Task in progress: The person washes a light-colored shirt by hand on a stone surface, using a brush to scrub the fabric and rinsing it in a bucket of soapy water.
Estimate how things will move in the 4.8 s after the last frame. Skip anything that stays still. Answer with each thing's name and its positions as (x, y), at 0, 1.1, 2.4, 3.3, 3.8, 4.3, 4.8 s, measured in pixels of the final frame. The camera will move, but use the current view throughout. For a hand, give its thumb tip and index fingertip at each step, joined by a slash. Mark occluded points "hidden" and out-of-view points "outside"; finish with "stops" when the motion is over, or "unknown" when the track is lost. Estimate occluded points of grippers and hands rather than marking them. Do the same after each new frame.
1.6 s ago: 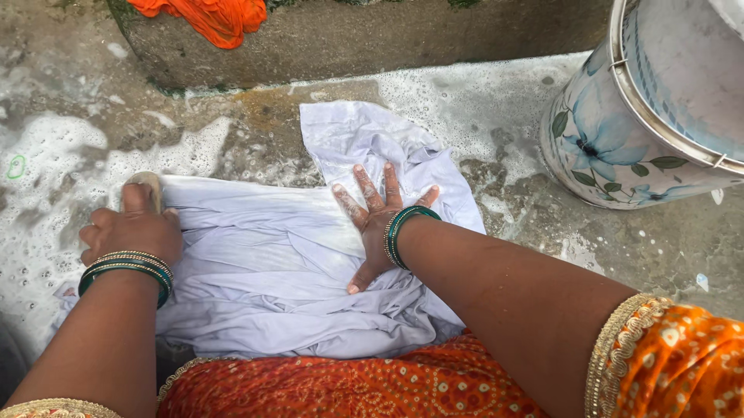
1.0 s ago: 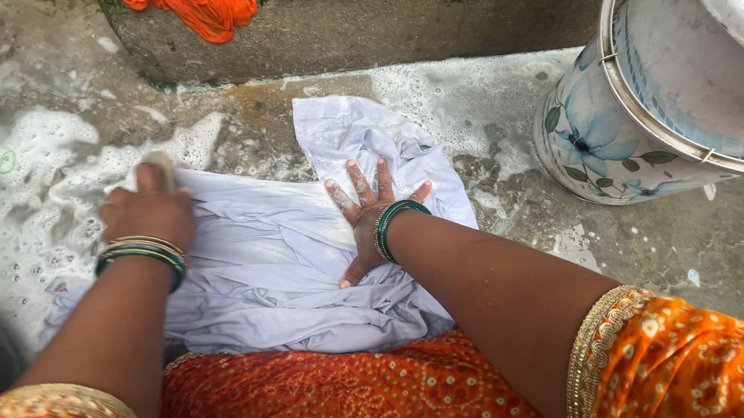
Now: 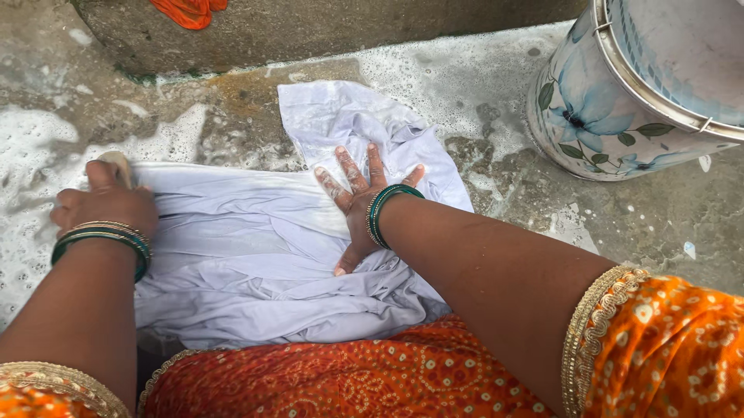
pale lavender shirt: (302, 238) (279, 226) (286, 236) (283, 212) (291, 207) (257, 227) (266, 228)
wooden scrub brush: (114, 181) (118, 202) (57, 235) (5, 240) outside outside (41, 209)
left hand: (149, 185)/(104, 167) (139, 190)/(103, 172) (101, 231)/(48, 201) (68, 235)/(6, 202) (166, 174)/(165, 187) (120, 188)/(123, 188) (68, 172)/(25, 146)
right hand: (345, 282)/(319, 172) (312, 236)/(297, 221) (232, 237)/(254, 226) (178, 190)/(190, 191) (173, 214)/(179, 201) (224, 136)/(220, 135) (222, 103)/(209, 117)

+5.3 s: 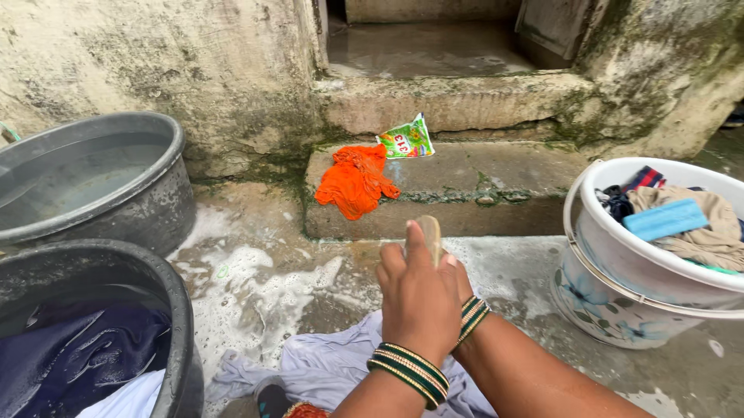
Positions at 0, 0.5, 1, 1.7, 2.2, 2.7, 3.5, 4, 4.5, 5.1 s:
pale lavender shirt: (343, 360) (454, 389) (391, 370) (454, 342) (451, 349) (445, 339) (386, 337) (388, 332) (450, 372) (442, 340)
wooden scrub brush: (431, 255) (441, 331) (507, 301) (429, 260) (427, 300) (441, 258) (455, 305) (461, 264) (445, 282) (424, 278)
left hand: (429, 253)/(390, 225) (427, 284)/(434, 268) (509, 314)/(468, 276) (427, 233)/(418, 232) (407, 276)/(421, 282) (443, 252)/(418, 231) (448, 287)/(417, 255) (469, 279)/(433, 246) (447, 290)/(422, 260) (411, 269)/(404, 265)
right hand: (429, 245)/(403, 251) (489, 284)/(459, 289) (479, 279)/(454, 284) (473, 266)/(477, 297) (477, 257)/(436, 264) (452, 270)/(429, 276) (441, 278)/(425, 282) (449, 268)/(422, 279) (455, 277)/(430, 281) (442, 286)/(432, 308)

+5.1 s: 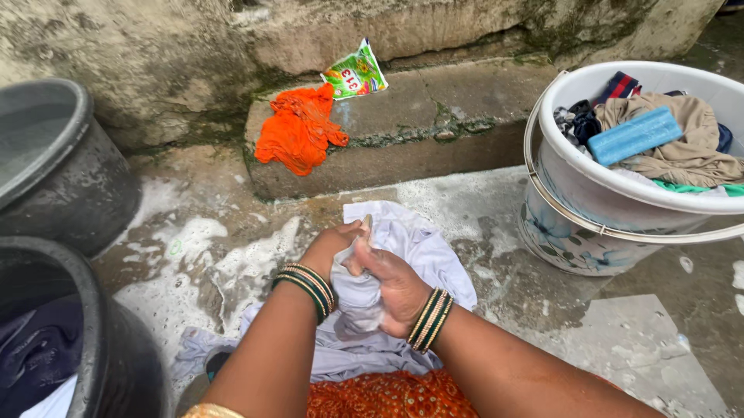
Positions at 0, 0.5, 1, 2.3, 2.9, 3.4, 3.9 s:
pale lavender shirt: (366, 304) (327, 311) (365, 312) (359, 298) (385, 308) (362, 296) (335, 298)
wooden scrub brush: (365, 230) (387, 286) (349, 223) (282, 287) (406, 178) (337, 235) (282, 280)
left hand: (353, 220)/(349, 215) (400, 275)/(366, 231) (361, 209)/(327, 177) (277, 256)/(244, 232) (423, 173)/(391, 152) (332, 257)/(312, 241) (423, 257)/(411, 272)
right hand: (366, 244)/(356, 269) (389, 239)/(378, 229) (391, 243)/(378, 230) (400, 214)/(388, 211) (395, 235)/(374, 235) (380, 211)/(364, 229) (382, 218)/(373, 232)

